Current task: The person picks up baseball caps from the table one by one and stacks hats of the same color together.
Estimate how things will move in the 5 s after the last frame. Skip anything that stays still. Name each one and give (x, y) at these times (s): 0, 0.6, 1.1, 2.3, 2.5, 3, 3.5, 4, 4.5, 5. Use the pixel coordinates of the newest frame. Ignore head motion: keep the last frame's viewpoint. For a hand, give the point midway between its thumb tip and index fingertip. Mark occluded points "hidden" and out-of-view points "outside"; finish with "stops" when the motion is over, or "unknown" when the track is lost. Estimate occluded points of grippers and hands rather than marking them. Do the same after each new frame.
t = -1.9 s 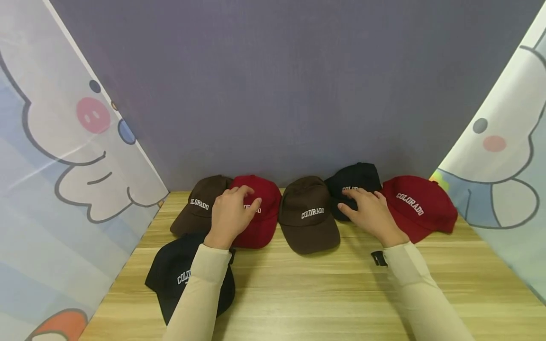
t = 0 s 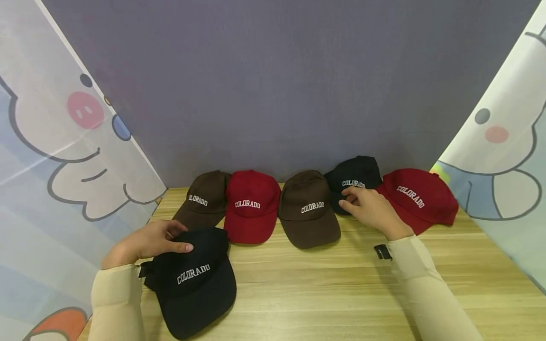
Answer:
black Colorado cap: (194, 278) (203, 285) (216, 285) (240, 278) (239, 282) (246, 282) (251, 279) (252, 279) stops
left hand: (183, 245) (205, 248) (227, 244) (245, 237) (247, 237) (256, 237) (260, 234) (260, 231) (254, 233) (253, 238)
right hand: (344, 200) (342, 211) (337, 214) (349, 209) (348, 211) (352, 211) stops

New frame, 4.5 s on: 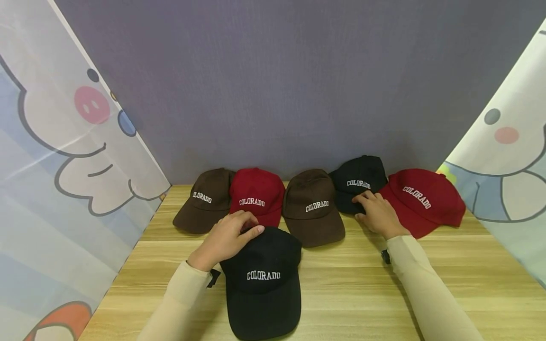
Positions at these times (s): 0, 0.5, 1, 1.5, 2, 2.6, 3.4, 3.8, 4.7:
red Colorado cap: (424, 200) (424, 200) (427, 199) (431, 198) (438, 197) (444, 200) (445, 203) (452, 205) (452, 205)
left hand: (259, 232) (258, 237) (259, 240) (260, 242) (260, 242) (257, 248) (239, 257) (231, 261) (232, 256)
right hand: (359, 210) (360, 208) (364, 205) (371, 197) (377, 186) (380, 189) (382, 185) (383, 182) (391, 173)

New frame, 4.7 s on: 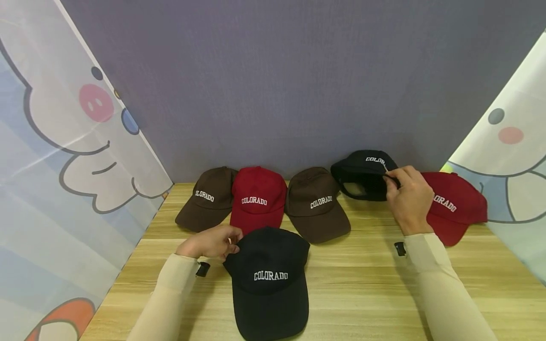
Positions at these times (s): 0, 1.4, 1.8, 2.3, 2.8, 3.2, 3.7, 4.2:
black Colorado cap: (270, 280) (284, 273) stops
black Colorado cap: (365, 173) (364, 159) (363, 158) (359, 157) (356, 157) (353, 157) (350, 159) (346, 160)
left hand: (234, 254) (252, 243) (252, 242) (246, 247) stops
right hand: (393, 173) (400, 163) (402, 162) (401, 160) (399, 161) (397, 161) (394, 163) (391, 165)

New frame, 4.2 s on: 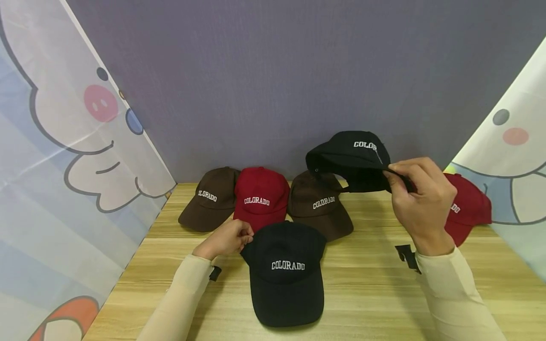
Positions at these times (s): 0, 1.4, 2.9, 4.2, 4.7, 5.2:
black Colorado cap: (350, 161) (337, 168) (318, 178) (300, 193) (297, 198) (291, 206)
right hand: (395, 166) (382, 175) (354, 191) (330, 209) (322, 217) (313, 225)

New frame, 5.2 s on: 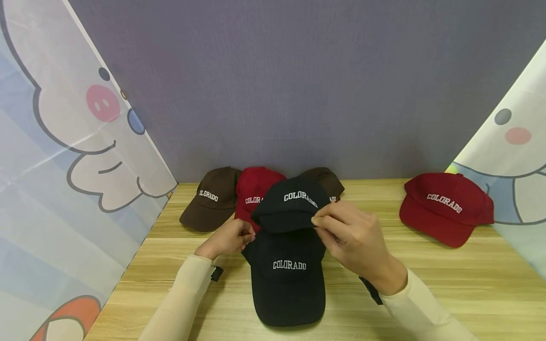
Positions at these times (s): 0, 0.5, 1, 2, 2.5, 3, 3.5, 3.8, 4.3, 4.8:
black Colorado cap: (288, 275) (288, 278) (287, 280) (286, 288) (285, 296) (283, 306) (279, 319) stops
black Colorado cap: (293, 206) (288, 214) (285, 221) (284, 228) (285, 234) (286, 242) (287, 249) (287, 253) (287, 258) (287, 264)
left hand: (249, 244) (249, 243) (247, 245) (247, 229) (255, 226) (261, 229) (264, 233) stops
right hand: (315, 225) (310, 237) (300, 251) (293, 260) (293, 271) (290, 284) (288, 299) (286, 306) (283, 314) (281, 322)

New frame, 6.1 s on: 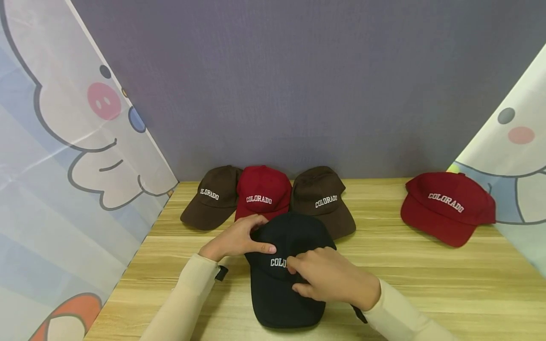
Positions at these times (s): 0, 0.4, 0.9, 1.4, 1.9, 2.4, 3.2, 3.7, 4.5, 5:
black Colorado cap: (288, 268) (288, 269) (287, 271) (285, 272) (276, 274) (266, 275) (252, 275) (244, 273) (235, 269) (237, 269)
left hand: (272, 245) (272, 246) (271, 248) (269, 249) (263, 251) (268, 240) (260, 239) (252, 238) (241, 235) (243, 235)
right hand: (294, 290) (296, 300) (297, 305) (295, 309) (287, 312) (277, 313) (271, 321) (271, 321) (322, 235) (326, 235)

